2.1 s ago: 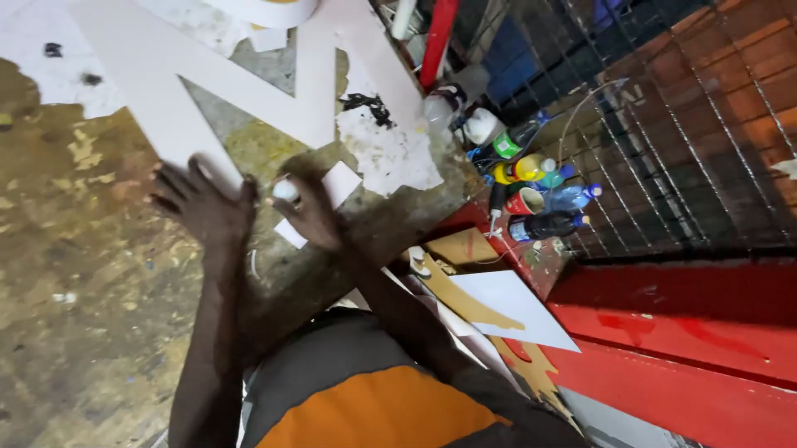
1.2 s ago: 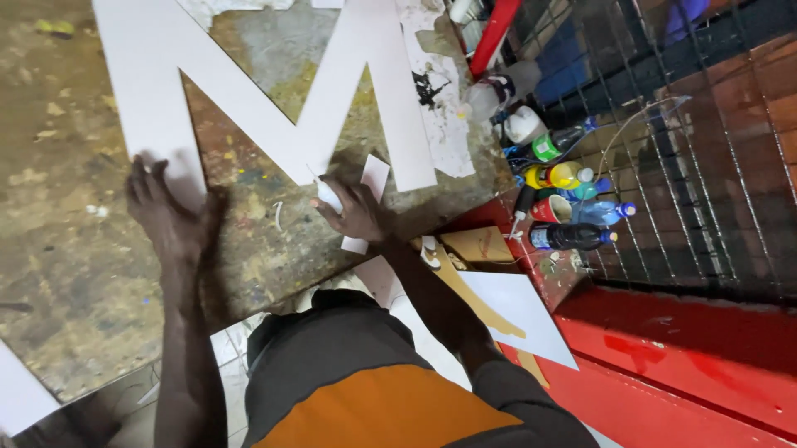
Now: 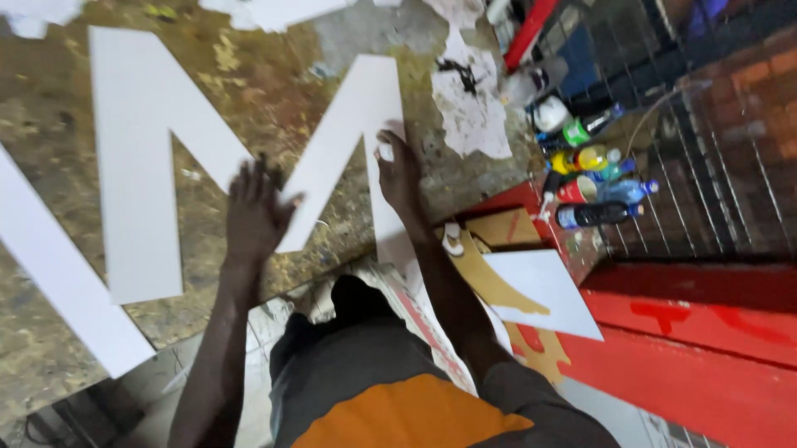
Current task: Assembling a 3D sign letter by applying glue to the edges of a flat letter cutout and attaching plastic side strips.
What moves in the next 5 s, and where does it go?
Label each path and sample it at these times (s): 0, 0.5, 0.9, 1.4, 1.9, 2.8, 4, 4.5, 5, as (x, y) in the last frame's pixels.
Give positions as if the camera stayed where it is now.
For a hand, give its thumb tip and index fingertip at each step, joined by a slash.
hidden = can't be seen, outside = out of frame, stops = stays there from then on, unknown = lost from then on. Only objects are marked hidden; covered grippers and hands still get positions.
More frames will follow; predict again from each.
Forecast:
white letter M cutout: (293, 209) (225, 223) (261, 227) (246, 232) stops
small white glue bottle: (385, 151) (349, 128) (348, 137) (355, 95) (297, 43) (369, 41) stops
left hand: (304, 203)/(275, 169) (304, 220)/(297, 186) (284, 148)/(255, 110) (230, 121)/(234, 112) (199, 96)/(209, 91) (243, 35)/(236, 14) outside outside (143, 52)/outside
right hand: (374, 151)/(380, 132) (340, 133)/(342, 112) (337, 141)/(338, 126) (343, 94)/(344, 89) (284, 47)/(297, 32) (289, 32)/(285, 6) outside outside (301, 48)/outside

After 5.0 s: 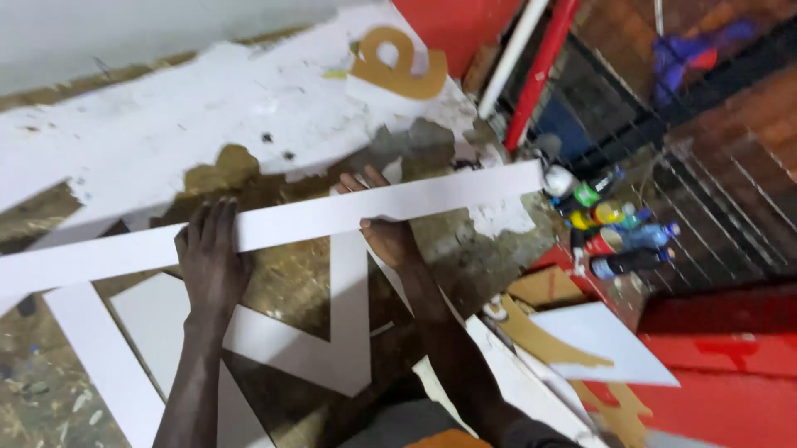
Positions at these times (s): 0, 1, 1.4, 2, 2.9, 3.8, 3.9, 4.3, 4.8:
white letter M cutout: (318, 358) (318, 358) (318, 358) (331, 372) (323, 298) (299, 374) (297, 376) (285, 366) (292, 373)
long white plastic strip: (268, 228) (371, 329) (358, 362) (346, 370) (295, 378) (317, 368) (314, 372) (329, 401) (328, 403)
left hand: (238, 256)/(233, 201) (312, 348)/(302, 334) (387, 323)/(384, 299) (406, 316)/(396, 312) (354, 329)/(354, 315) (379, 326)/(372, 303) (375, 328)/(366, 307) (388, 342)/(382, 337) (395, 358)/(393, 339)
right hand: (359, 225)/(371, 166) (474, 247)/(473, 246) (435, 278)/(428, 250) (433, 311)/(425, 290) (390, 335)/(382, 332) (396, 330)/(398, 303) (394, 326)/(390, 304) (421, 363)/(403, 324) (405, 353)/(408, 318)

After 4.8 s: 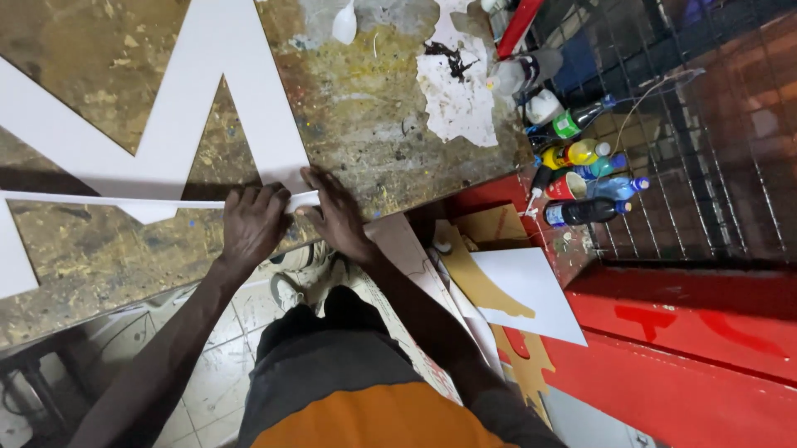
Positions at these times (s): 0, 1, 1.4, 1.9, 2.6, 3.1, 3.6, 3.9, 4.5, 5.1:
small white glue bottle: (345, 24) (345, 24) (345, 24) (332, 62) (341, 132) (336, 118) (347, 114) hidden hidden hidden
long white plastic strip: (156, 203) (191, 145) (184, 145) (147, 127) (242, 108) stops
left hand: (289, 219)/(287, 194) (295, 142)/(291, 132) (299, 144)/(293, 136) (297, 122)/(279, 109) (338, 86)/(346, 90) (343, 95)/(346, 93) (364, 96)/(365, 95) (380, 100)/(380, 102) (393, 106)/(386, 108) (399, 96)/(396, 99)
right hand: (296, 210)/(304, 171) (331, 169)/(334, 153) (346, 85)/(372, 55) (314, 62)/(316, 47) (329, 136)/(318, 115) (365, 106)/(360, 86) (372, 90)/(369, 74) (390, 94)/(392, 84) (403, 100)/(399, 94) (420, 87)/(425, 81)

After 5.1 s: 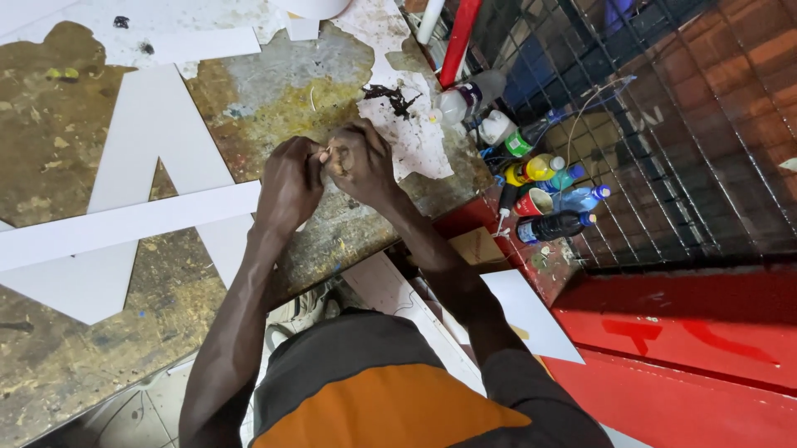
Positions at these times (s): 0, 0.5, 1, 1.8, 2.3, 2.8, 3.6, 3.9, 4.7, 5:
small white glue bottle: hidden (294, 214) (305, 211) (312, 189) (329, 201) (333, 202) (333, 178) stops
left hand: (322, 156)/(320, 158) (297, 172)/(300, 179) (298, 173)/(307, 176) (310, 160)/(319, 157) (301, 160)/(312, 158) (276, 152)/(279, 141) (298, 174)/(300, 165) (297, 181)/(298, 167) (328, 191)/(339, 167) (313, 195)/(325, 172)
right hand: (335, 146)/(336, 142) (375, 127)/(366, 131) (357, 138)/(348, 131) (298, 211)/(307, 171) (324, 218)/(307, 206) (326, 216)/(309, 201) (318, 178)/(325, 156) (324, 186)/(337, 149) (337, 180)/(332, 172) (327, 176)/(317, 172)

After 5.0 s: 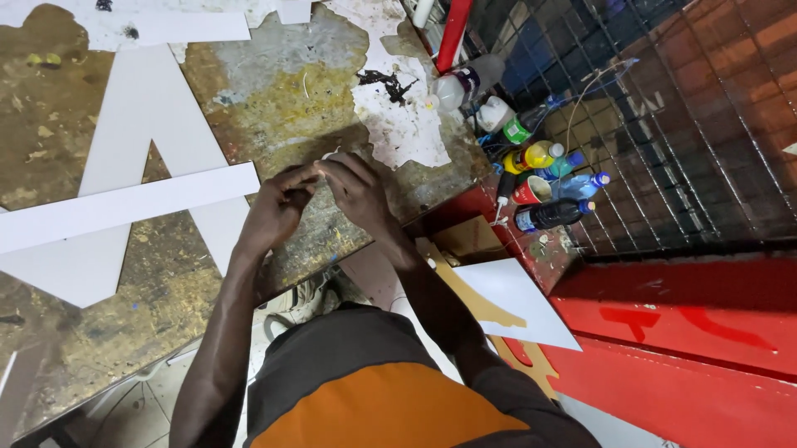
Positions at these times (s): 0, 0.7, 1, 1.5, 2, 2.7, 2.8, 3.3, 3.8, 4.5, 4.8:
white letter M cutout: (75, 259) (75, 259) (75, 259) (75, 259) (75, 259) (75, 259) (75, 259) (75, 259) (64, 262) (103, 247) (118, 215)
long white plastic strip: (130, 204) (130, 204) (130, 204) (107, 219) (110, 269) (111, 302) (110, 305) (107, 308) (97, 320) (64, 321) (73, 300)
left hand: (311, 187)/(323, 163) (273, 176)/(283, 160) (255, 195)/(252, 170) (241, 202)/(233, 170) (237, 242)/(242, 225) (249, 279)/(251, 266) (251, 282)/(254, 268) (239, 272)/(233, 271) (247, 277)/(240, 271) (258, 298)/(248, 289) (248, 299)/(242, 289)
right hand: (325, 168)/(315, 163) (335, 131)/(322, 131) (368, 98)/(353, 82) (286, 222)/(272, 220) (272, 229)/(260, 216) (272, 252)/(269, 252) (271, 254)/(267, 253) (269, 247)/(252, 246) (261, 226)/(234, 222) (231, 254)/(220, 238) (235, 242)/(226, 225)

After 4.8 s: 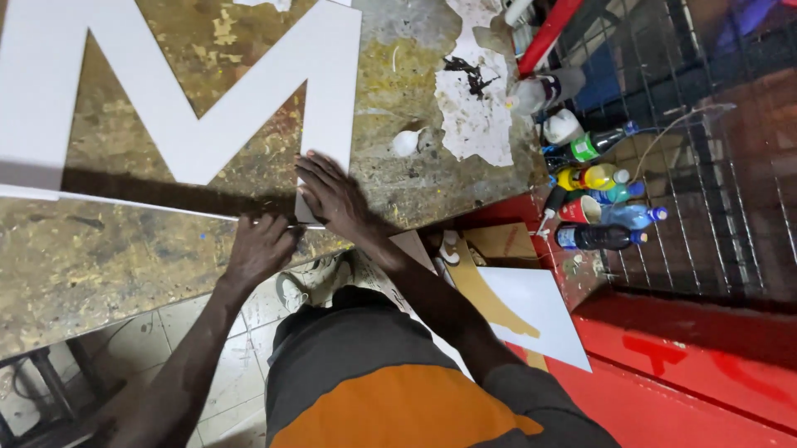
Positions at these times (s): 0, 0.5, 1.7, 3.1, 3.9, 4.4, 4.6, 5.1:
small white glue bottle: (405, 142) (405, 142) (405, 142) (405, 142) (405, 142) (405, 142) (395, 141) (388, 177)
long white plastic strip: (162, 208) (196, 198) (202, 205) (207, 205) (204, 202) (210, 206) (213, 208) (229, 219)
left hand: (293, 247)/(291, 237) (309, 218)/(308, 211) (320, 228)/(318, 219) (312, 233)/(318, 217) (321, 231)/(315, 219) (315, 234)/(306, 223) (315, 234)/(306, 226) (316, 238)/(309, 236)
right hand: (299, 189)/(294, 171) (327, 177)/(303, 168) (325, 193)/(318, 181) (325, 192)/(317, 181) (326, 191)/(319, 180) (398, 156)/(440, 134) (394, 152)/(401, 133) (383, 185)/(393, 163)

